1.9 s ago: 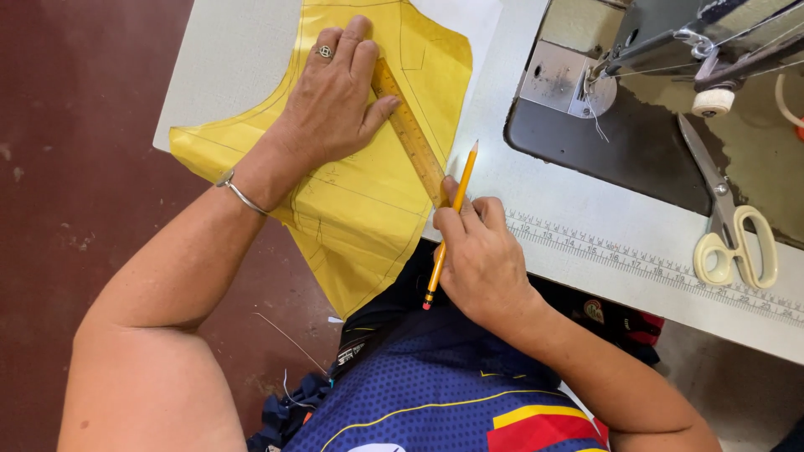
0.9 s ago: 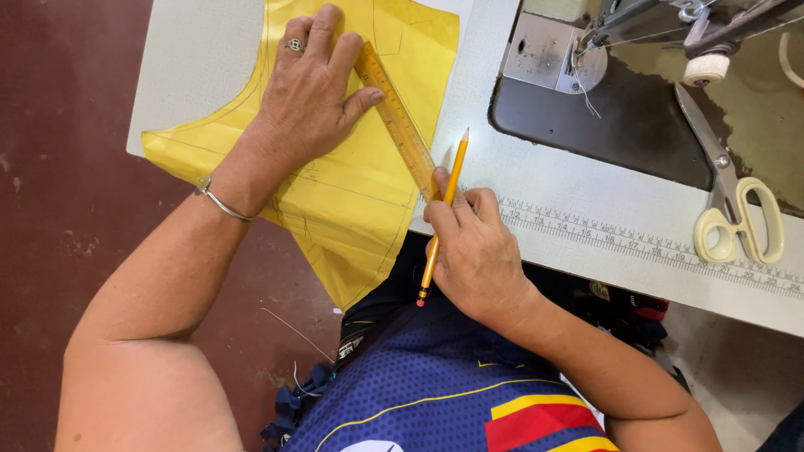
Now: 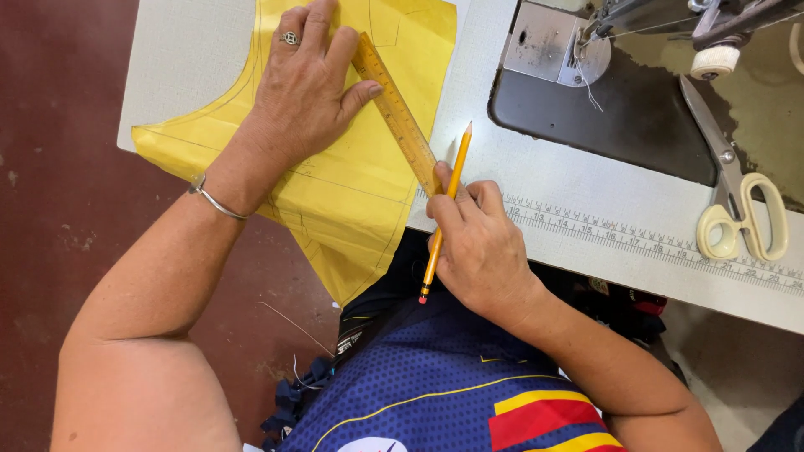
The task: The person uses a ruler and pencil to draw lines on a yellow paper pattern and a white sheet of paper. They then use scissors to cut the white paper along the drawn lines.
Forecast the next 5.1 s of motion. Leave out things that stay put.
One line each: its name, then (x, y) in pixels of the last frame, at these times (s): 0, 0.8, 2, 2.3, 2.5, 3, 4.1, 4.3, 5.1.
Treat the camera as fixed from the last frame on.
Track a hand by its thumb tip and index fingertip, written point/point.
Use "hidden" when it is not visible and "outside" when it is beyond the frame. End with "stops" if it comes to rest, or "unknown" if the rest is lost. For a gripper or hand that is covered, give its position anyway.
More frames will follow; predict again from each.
yellow paper pattern: (324, 131) (324, 131) (304, 127) (300, 130) (302, 127) (302, 127) (298, 137) (297, 135) (257, 108)
yellow ruler: (423, 171) (435, 176) (431, 173) (433, 174) (432, 173) (432, 175) (474, 156) (501, 140) (479, 170)
yellow pencil with pink eraser: (446, 212) (557, 130) (482, 37) (473, 65) (514, 132) (557, 73) (541, 234) (563, 233) (556, 277)
white paper sheet: (441, 11) (441, 11) (441, 11) (441, 11) (441, 11) (441, 11) (441, 11) (447, 16) (472, 37)
left hand: (386, 85)/(347, 52) (415, 126)/(351, 46) (417, 126)/(352, 44) (416, 126)/(353, 45) (417, 126)/(353, 46) (415, 124)/(354, 43) (414, 129)/(368, 53) (428, 120)/(364, 51) (405, 169)/(400, 78)
right hand: (452, 232)/(437, 218) (522, 111)/(500, 91) (436, 37)/(418, 37) (429, 67)/(413, 69) (469, 134)/(459, 143) (518, 66)/(504, 71) (523, 232)/(520, 181) (539, 231)/(540, 176) (544, 255)/(532, 213)

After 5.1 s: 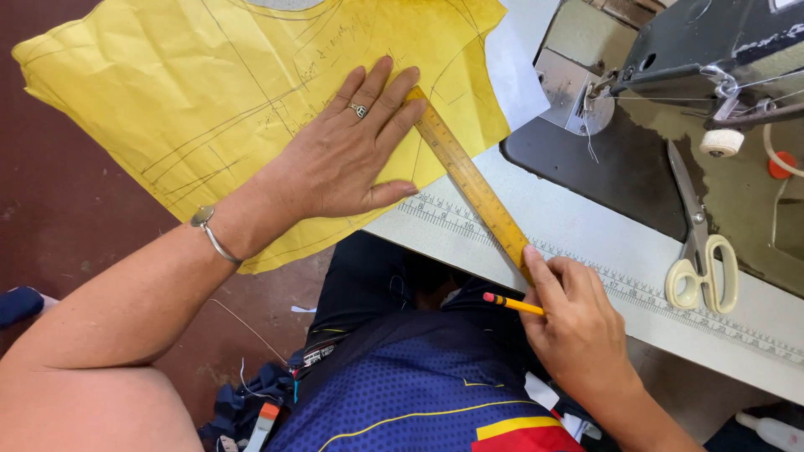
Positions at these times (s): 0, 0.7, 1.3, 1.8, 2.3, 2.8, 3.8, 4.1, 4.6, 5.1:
yellow paper pattern: (270, 107) (277, 107) (277, 107) (225, 122) (222, 124) (228, 123) (236, 109) stops
yellow ruler: (484, 201) (495, 197) (507, 207) (504, 211) (504, 211) (504, 211) (504, 211) (504, 211) (503, 207) (512, 212)
yellow pencil with pink eraser: (546, 313) (546, 302) (530, 111) (490, 66) (446, 99) (447, 120) (545, 76) (533, 73) (530, 172) (545, 209)
white paper sheet: (509, 78) (446, 58) stops
left hand: (419, 193)/(422, 100) (418, 190)/(432, 107) (418, 193)/(429, 111) (415, 193)/(427, 111) (415, 192)/(435, 113) (416, 192)/(434, 127) (417, 191)/(436, 131) (418, 190)/(436, 130) (417, 190)/(437, 130) (423, 201)/(436, 92)
right hand: (535, 290)/(530, 249) (541, 294)/(537, 239) (509, 112)/(505, 114) (472, 98)/(433, 92) (439, 125)/(415, 117) (454, 143)/(424, 141) (510, 49)/(487, 72) (497, 48)/(475, 71) (503, 171)/(495, 158) (516, 231)/(519, 208)

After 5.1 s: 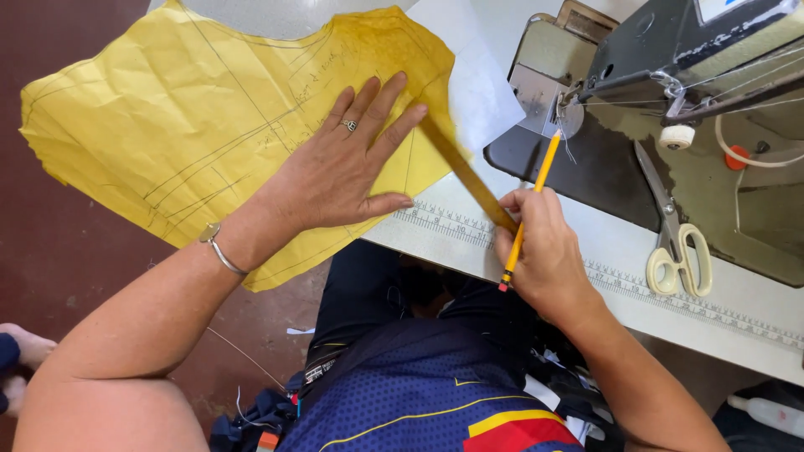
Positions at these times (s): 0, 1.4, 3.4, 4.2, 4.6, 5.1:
yellow paper pattern: (245, 132) (223, 184) outside hidden hidden hidden
yellow ruler: (500, 216) (499, 174) (495, 152) (503, 161) (492, 165) (523, 185)
yellow pencil with pink eraser: (530, 210) (485, 185) (476, 186) (490, 198) (477, 187) (564, 190)
white paper sheet: (471, 88) (471, 88) (471, 88) (474, 131) (431, 122) (425, 133)
left hand: (417, 208)/(423, 108) (249, 218)/(279, 166) outside (515, 44)/(542, 28) (430, 163)/(433, 114) (444, 170)/(436, 86)
right hand: (505, 233)/(506, 210) (479, 191)/(474, 197) (469, 202)/(473, 185) (483, 187)/(480, 189) (470, 204)/(468, 199) (532, 212)/(540, 200)

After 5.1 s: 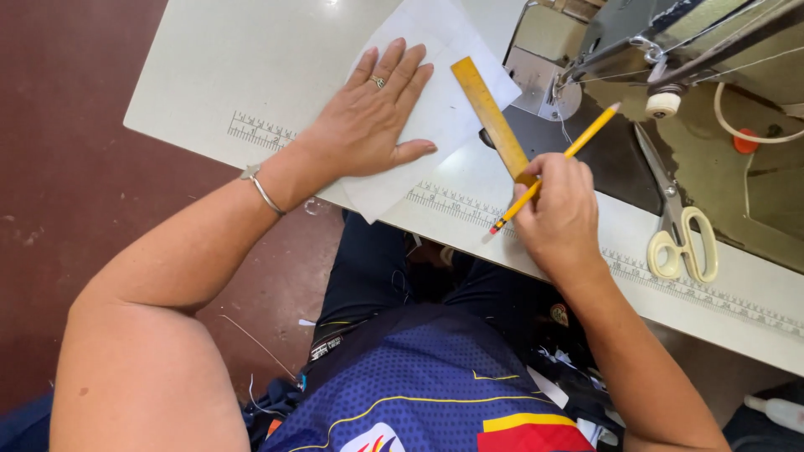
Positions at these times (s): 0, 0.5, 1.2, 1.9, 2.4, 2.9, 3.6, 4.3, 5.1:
yellow ruler: (518, 166) (526, 172) (524, 184) (427, 190) (408, 190) (344, 152) stops
yellow pencil with pink eraser: (555, 168) (562, 168) (564, 167) (461, 184) (565, 196) (537, 144) (393, 92) (396, 93) (403, 92)
white paper sheet: (415, 107) (420, 109) (429, 125) (448, 141) (438, 147) (368, 109) (363, 105) stops
left hand: (436, 147)/(429, 66) (439, 163)/(413, 67) (454, 164)/(414, 90) (418, 145)/(420, 99) (425, 152)/(410, 100) (351, 108)/(325, 54) (354, 111)/(345, 50) (339, 106)/(331, 42) (342, 110)/(334, 43)
right hand: (524, 191)/(532, 178) (528, 190)/(540, 171) (522, 195)/(539, 173) (438, 203)/(440, 186) (548, 184)/(537, 159) (507, 139)/(505, 126) (375, 112)/(375, 94) (378, 113)/(379, 95) (392, 118)/(379, 79)

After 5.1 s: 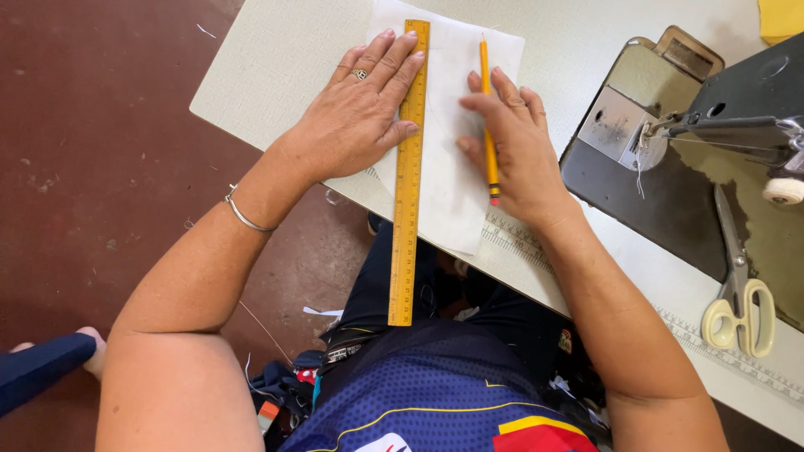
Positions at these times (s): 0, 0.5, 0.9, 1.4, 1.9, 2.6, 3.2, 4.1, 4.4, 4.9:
yellow ruler: (408, 172) (408, 174) (407, 173) (407, 173) (408, 172) (406, 172) (414, 173) (430, 172) stops
yellow pencil with pink eraser: (489, 119) (609, 119) (567, 72) (549, 46) (545, 47) (548, 57) (548, 62) (550, 64) (553, 65) (558, 63)
left hand: (416, 126)/(421, 53) (418, 125)/(421, 51) (417, 123)/(421, 50) (419, 125)/(420, 50) (419, 124)/(421, 50) (418, 126)/(421, 50) (423, 129)/(421, 51) (435, 135)/(415, 59) (437, 136)/(414, 60) (439, 137)/(407, 71)
right hand: (469, 142)/(467, 103) (596, 98)/(576, 101) (550, 53)/(528, 61) (523, 27)/(519, 57) (517, 31)/(510, 51) (515, 40)/(513, 62) (514, 46)/(515, 70) (508, 47)/(511, 74) stops

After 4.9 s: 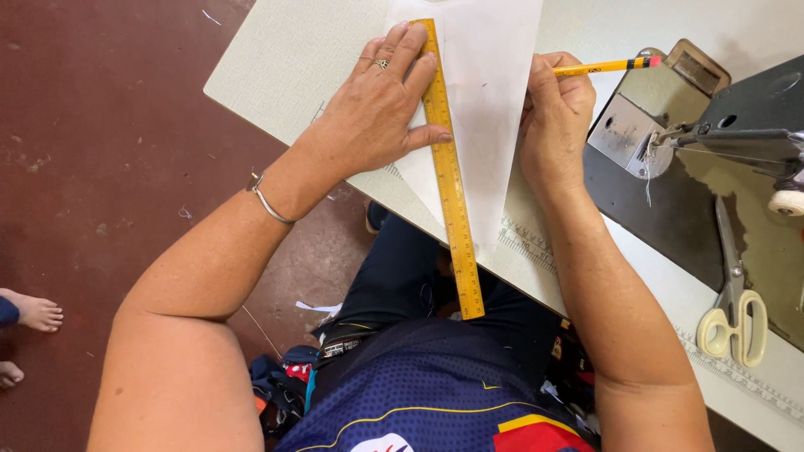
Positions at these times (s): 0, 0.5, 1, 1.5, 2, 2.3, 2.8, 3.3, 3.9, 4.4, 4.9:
left hand: (454, 136)/(427, 68) (458, 136)/(422, 73) (463, 136)/(426, 70) (447, 134)/(429, 75) (422, 132)/(436, 71) (437, 150)/(435, 73) (446, 156)/(433, 78) (452, 161)/(430, 85) (452, 162)/(429, 92) (452, 162)/(429, 93) (460, 162)/(425, 98)

